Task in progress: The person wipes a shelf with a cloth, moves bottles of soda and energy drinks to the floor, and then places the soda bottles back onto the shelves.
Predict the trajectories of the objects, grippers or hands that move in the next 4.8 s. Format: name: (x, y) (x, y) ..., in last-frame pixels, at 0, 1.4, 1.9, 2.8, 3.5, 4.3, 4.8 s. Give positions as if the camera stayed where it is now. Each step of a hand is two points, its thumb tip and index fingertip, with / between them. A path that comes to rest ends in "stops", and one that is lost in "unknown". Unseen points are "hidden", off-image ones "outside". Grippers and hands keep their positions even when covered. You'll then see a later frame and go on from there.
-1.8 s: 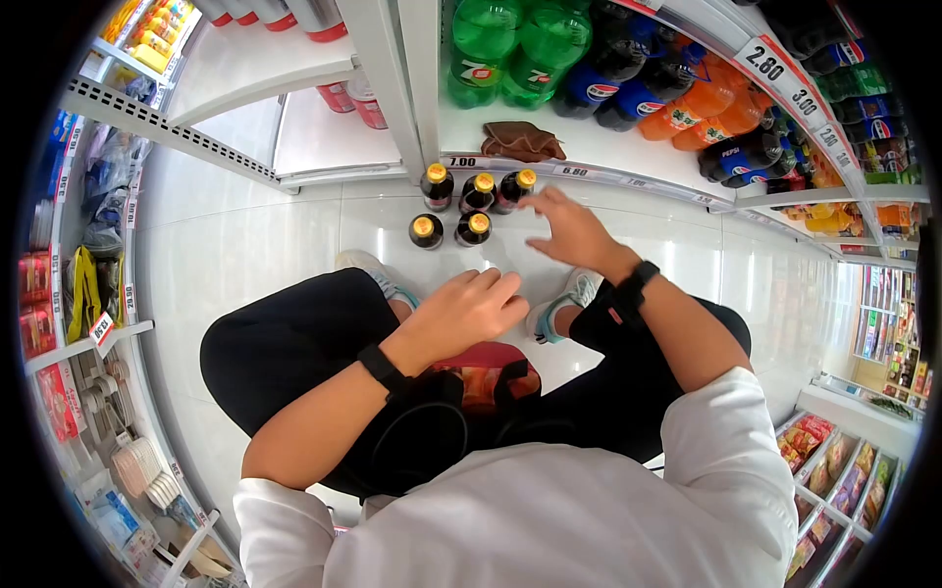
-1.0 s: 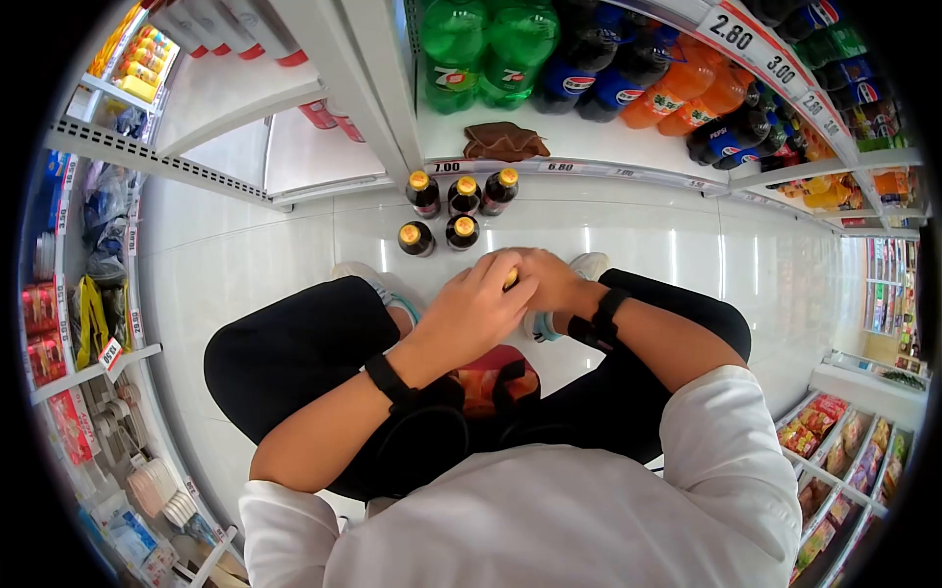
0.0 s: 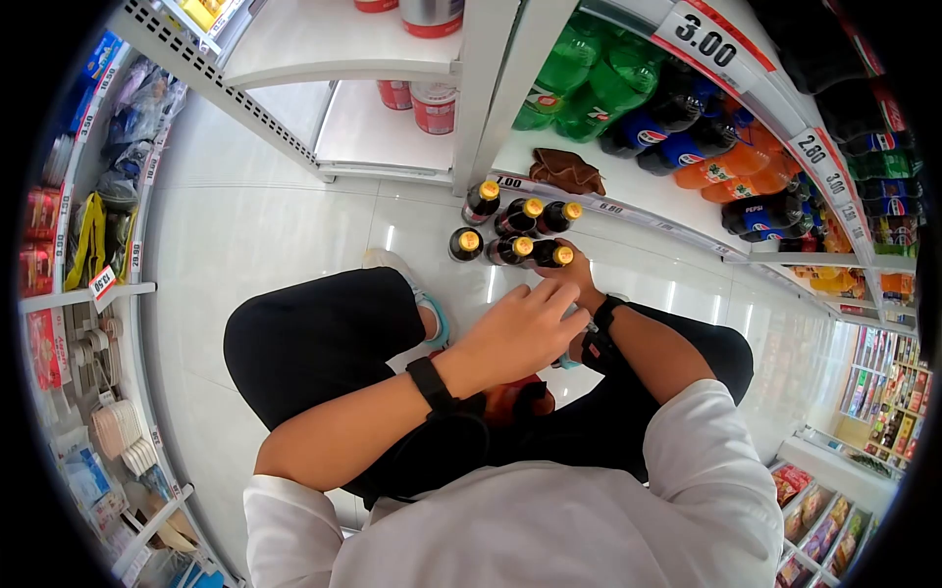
right hand: (536, 267)/(551, 236) (765, 178)/(774, 176) (776, 178)/(790, 179) (744, 164)/(755, 157) (738, 151)/(745, 142) (806, 108)/(755, 46) (805, 77)/(791, 15)

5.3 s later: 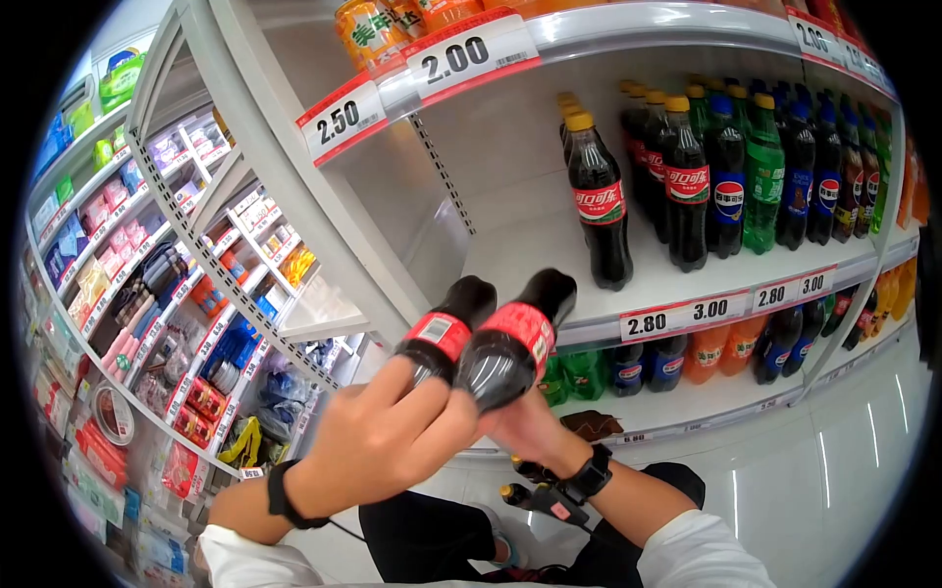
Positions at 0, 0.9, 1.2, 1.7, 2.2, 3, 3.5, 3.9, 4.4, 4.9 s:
pair of yellow-capped cola bottles: (486, 341) (467, 490) (468, 474) (479, 475) (495, 469) (495, 469) (484, 464) stops
left hand: (464, 411)/(454, 398) (462, 473)/(451, 452) (462, 463)/(450, 446) (477, 462)/(468, 448) (494, 458)/(485, 446) (495, 459)/(481, 448) (472, 450)/(461, 436) (479, 429)/(475, 419) (528, 433)/(523, 423) (506, 413)/(505, 405)
right hand: (526, 352)/(464, 348) (516, 587)/(514, 570) (528, 569)/(531, 566) (526, 559)/(530, 553) (531, 546)/(532, 543) (532, 548)/(533, 545) (527, 544)/(530, 533) (541, 420)/(543, 407) (535, 134)/(534, 96) (549, 131)/(576, 107)

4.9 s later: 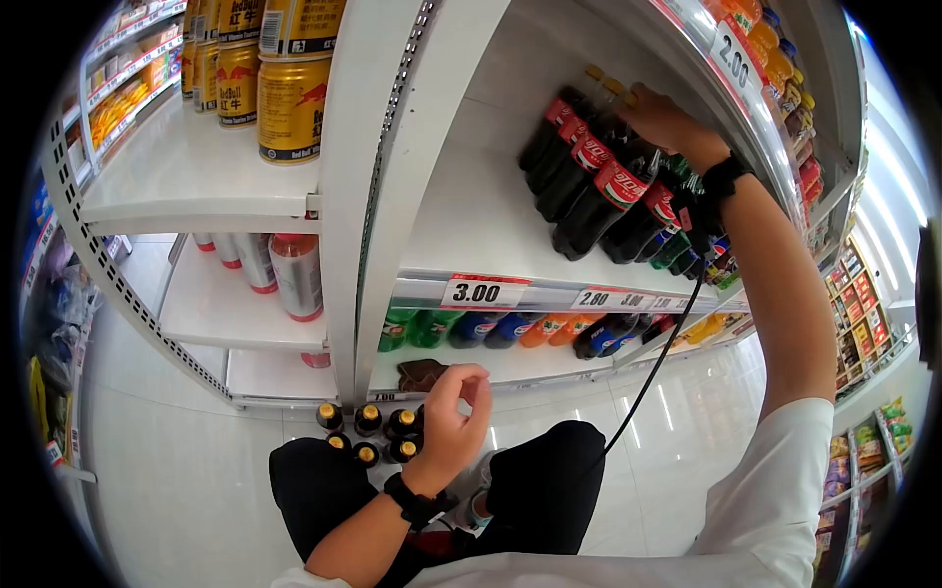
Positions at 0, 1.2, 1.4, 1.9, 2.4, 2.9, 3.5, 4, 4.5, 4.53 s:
pair of yellow-capped cola bottles: (596, 179) (611, 196) (647, 212) (619, 388) (500, 451) (486, 430) (465, 420) stops
left hand: (483, 380)/(482, 370) (506, 419)/(506, 410) (507, 423)/(508, 416) (418, 397)/(417, 388) (345, 429)/(343, 427) (347, 404)/(344, 391) (394, 376)/(390, 364) (406, 370)/(403, 358) (404, 374)/(403, 369) (404, 374)/(404, 369)
right hand: (611, 102)/(628, 98) (665, 161)/(659, 130) (721, 179)/(721, 145) (662, 376)/(671, 350) (509, 445)/(513, 426) (490, 421)/(492, 406) (469, 403)/(468, 391) (464, 413)/(467, 389) (449, 420)/(465, 387) (449, 420)/(466, 387)

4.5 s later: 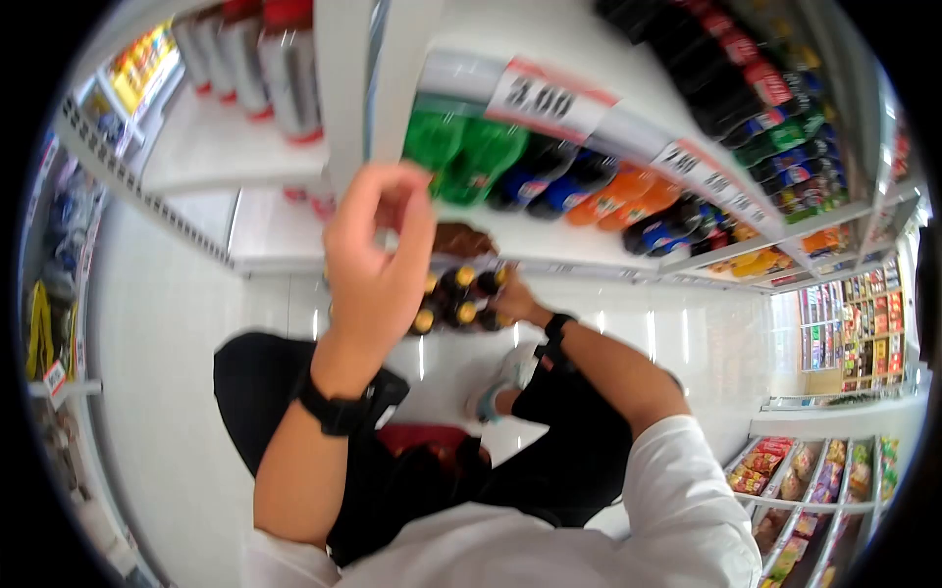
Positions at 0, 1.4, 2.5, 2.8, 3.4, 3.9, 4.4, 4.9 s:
pair of yellow-capped cola bottles: hidden outside (685, 5) (705, 26) (826, 154) (632, 343) (542, 312) (521, 301)
left hand: (419, 191)/(419, 182) (388, 162)/(387, 153) (461, 177)/(460, 166) (483, 200)/(483, 189) (528, 242)/(533, 235) (436, 280)/(436, 270) (385, 273)/(385, 266) (393, 249)/(395, 238)
right hand: (476, 293)/(501, 258) outside outside outside unknown

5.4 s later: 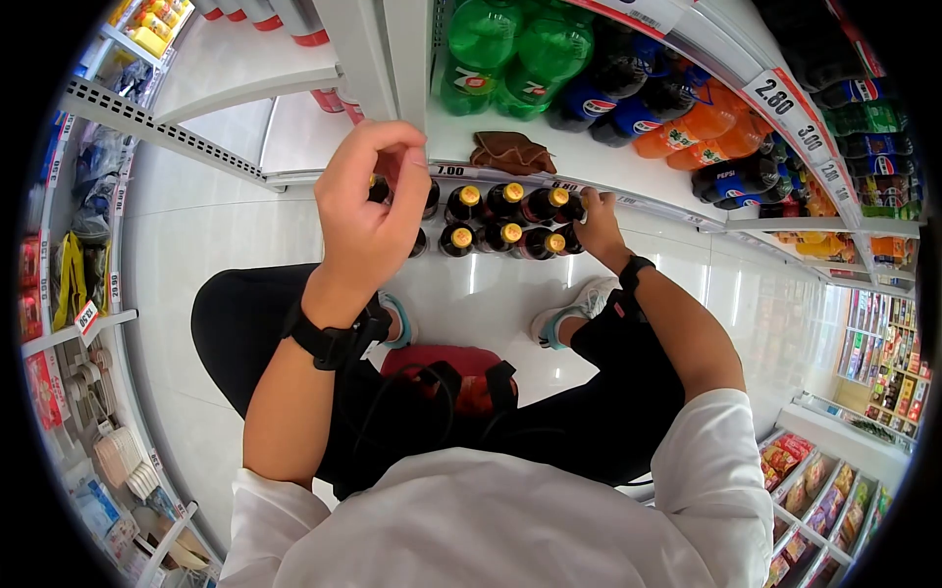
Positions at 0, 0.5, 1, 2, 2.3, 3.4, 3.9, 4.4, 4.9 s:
pair of yellow-capped cola bottles: (574, 225) (575, 227) (576, 227) (578, 228) (579, 227) hidden (586, 257) stops
left hand: (418, 145)/(418, 137) (418, 145)/(418, 138) (415, 148)/(418, 139) (418, 151)/(420, 143) (418, 151)/(421, 142) (700, 138)/(709, 121) unknown
right hand: (579, 218)/(583, 187) (573, 223)/(582, 184) (579, 230)/(595, 182) (581, 240)/(598, 242) (582, 240)/(596, 238) (623, 218)/(626, 213) (758, 223)/(749, 221) (762, 173)/(750, 169) (762, 176)/(752, 174)

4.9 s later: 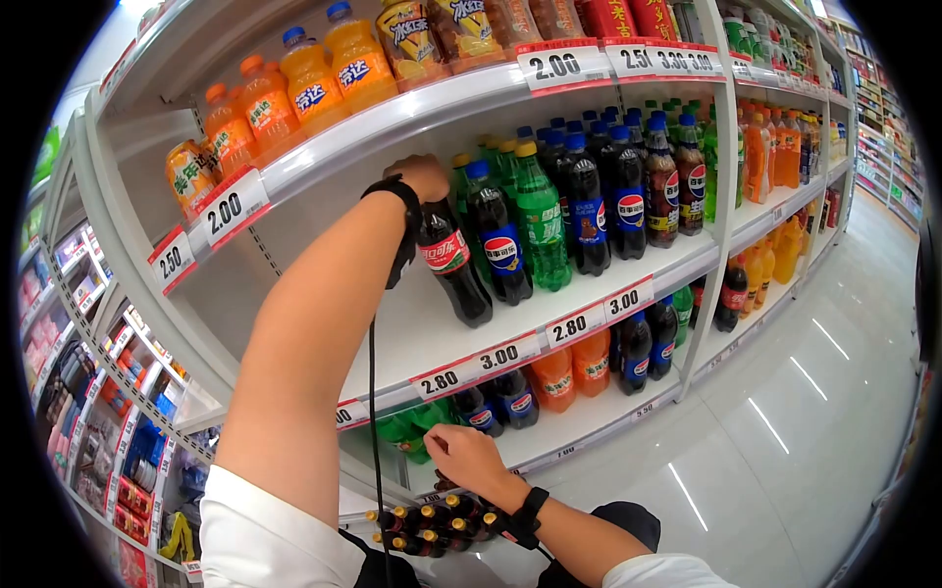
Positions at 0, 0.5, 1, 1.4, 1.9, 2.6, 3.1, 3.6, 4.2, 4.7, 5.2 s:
pair of yellow-capped cola bottles: (447, 254) (416, 273) (404, 292) (398, 312) (445, 521) (549, 524) (575, 483) (573, 471) (561, 472) (559, 472) hidden
left hand: (431, 186)/(426, 179) (408, 199)/(391, 197) (415, 236)/(409, 217) (397, 259)/(401, 230) (422, 499)/(431, 478) (541, 516)/(551, 507) (578, 477)/(581, 469) (572, 468)/(572, 457) (562, 466)/(562, 453) (563, 466)/(564, 451) (575, 461)/(582, 452)
right hand: (432, 438)/(434, 439) (445, 442)/(450, 443) (446, 457)/(450, 458) (445, 464)/(450, 466) (515, 430)/(521, 429) (574, 365)/(573, 374) (593, 353)/(587, 363) (565, 356)/(562, 367) (544, 362)/(545, 371) (544, 366)/(543, 374) (537, 367)/(536, 372)

